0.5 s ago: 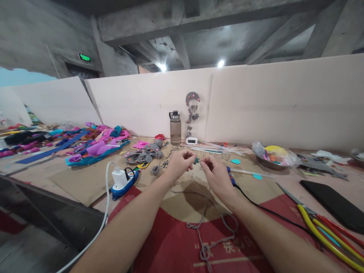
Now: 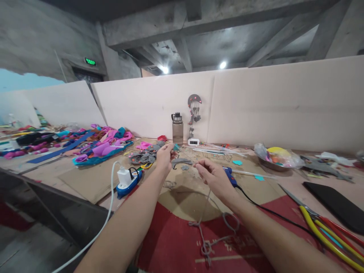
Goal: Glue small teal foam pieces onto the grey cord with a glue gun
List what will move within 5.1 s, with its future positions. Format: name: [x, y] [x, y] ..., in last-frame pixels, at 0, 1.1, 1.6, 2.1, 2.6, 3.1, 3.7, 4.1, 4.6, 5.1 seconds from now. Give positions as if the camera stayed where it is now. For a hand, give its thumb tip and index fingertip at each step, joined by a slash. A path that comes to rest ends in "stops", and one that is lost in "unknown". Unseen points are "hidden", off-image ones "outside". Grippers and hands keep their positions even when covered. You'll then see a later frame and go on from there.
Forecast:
small teal foam piece: [176, 148] [184, 149] [185, 150] [187, 151] stops
grey cord: [201, 221] [209, 199] stops
blue hot glue gun: [229, 176] [219, 171] [220, 151] [211, 151] [210, 151] stops
left hand: [176, 145]/[174, 146] [184, 146]/[182, 147] [186, 147]/[183, 149] [187, 148]/[184, 149] stops
right hand: [197, 164]/[196, 169] [224, 178]/[224, 177] [215, 164]/[215, 162] [205, 162]/[207, 159] stops

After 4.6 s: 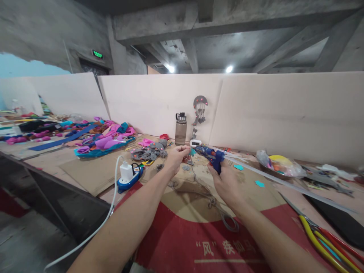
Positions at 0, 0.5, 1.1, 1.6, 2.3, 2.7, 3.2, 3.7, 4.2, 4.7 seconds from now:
small teal foam piece: [193, 152] [193, 153] [193, 153] [193, 153] [194, 152] [196, 154] [206, 161] stops
blue hot glue gun: [212, 155] [212, 156] [212, 156] [213, 156] [223, 159] [219, 171] hidden hidden hidden hidden
left hand: [193, 149]/[190, 152] [193, 149]/[190, 151] [193, 149]/[190, 152] [194, 149]/[191, 151] [194, 149]/[191, 149] [195, 152]/[194, 153] [203, 161]/[205, 160] [207, 161]/[206, 161] stops
right hand: [211, 165]/[210, 161] [211, 165]/[210, 161] [211, 165]/[210, 160] [211, 165]/[211, 160] [218, 165]/[220, 166] [221, 170]/[225, 171] [205, 164]/[211, 163] [212, 163]/[212, 164] [211, 163]/[210, 166] [210, 163]/[209, 168]

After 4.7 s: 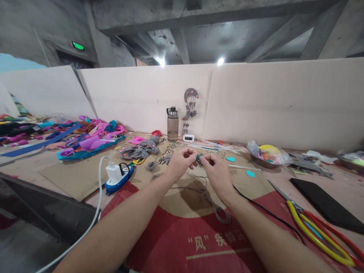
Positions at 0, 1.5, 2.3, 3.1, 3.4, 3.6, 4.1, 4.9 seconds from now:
left hand: [197, 155]/[197, 157] [201, 157]/[199, 160] [190, 149]/[187, 156] [191, 156]/[192, 160] [185, 154]/[186, 160] [186, 151]/[185, 158] [189, 152]/[188, 153] [192, 153]/[189, 152]
right hand: [201, 157]/[200, 162] [202, 158]/[203, 161] [204, 157]/[206, 163] [203, 159]/[205, 163] [203, 159]/[205, 164] [202, 160]/[204, 164] [207, 159]/[208, 163] [203, 161]/[204, 166]

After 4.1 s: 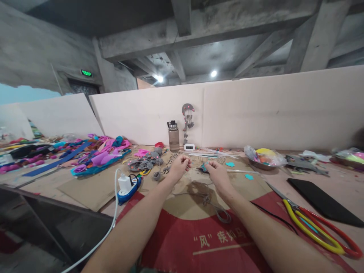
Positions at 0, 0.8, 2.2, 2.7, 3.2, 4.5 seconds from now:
small teal foam piece: [204, 168] [202, 170] [198, 169] [196, 165] [186, 156] [178, 152]
grey cord: [207, 199] [207, 200] [207, 200] [206, 200] [205, 199] [199, 205]
left hand: [190, 160]/[190, 162] [192, 160]/[190, 160] [199, 165]/[198, 169] [196, 162]/[194, 165] [184, 154]/[183, 156] [176, 151]/[175, 154]
right hand: [205, 165]/[208, 169] [202, 167]/[205, 172] [200, 167]/[202, 172] [200, 167]/[201, 167] [196, 171]/[194, 176] [214, 169]/[217, 171]

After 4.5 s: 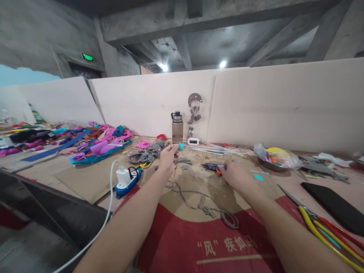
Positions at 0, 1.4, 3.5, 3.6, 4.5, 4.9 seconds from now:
small teal foam piece: [181, 146] [190, 152] [192, 154] stops
blue hot glue gun: [216, 168] [219, 151] [209, 156] [210, 156] [214, 155] [218, 156]
left hand: [180, 144]/[178, 148] [189, 149]/[187, 153] [190, 152]/[189, 155] stops
right hand: [220, 167]/[223, 169] [210, 161]/[213, 161] [205, 166]/[203, 165] unknown

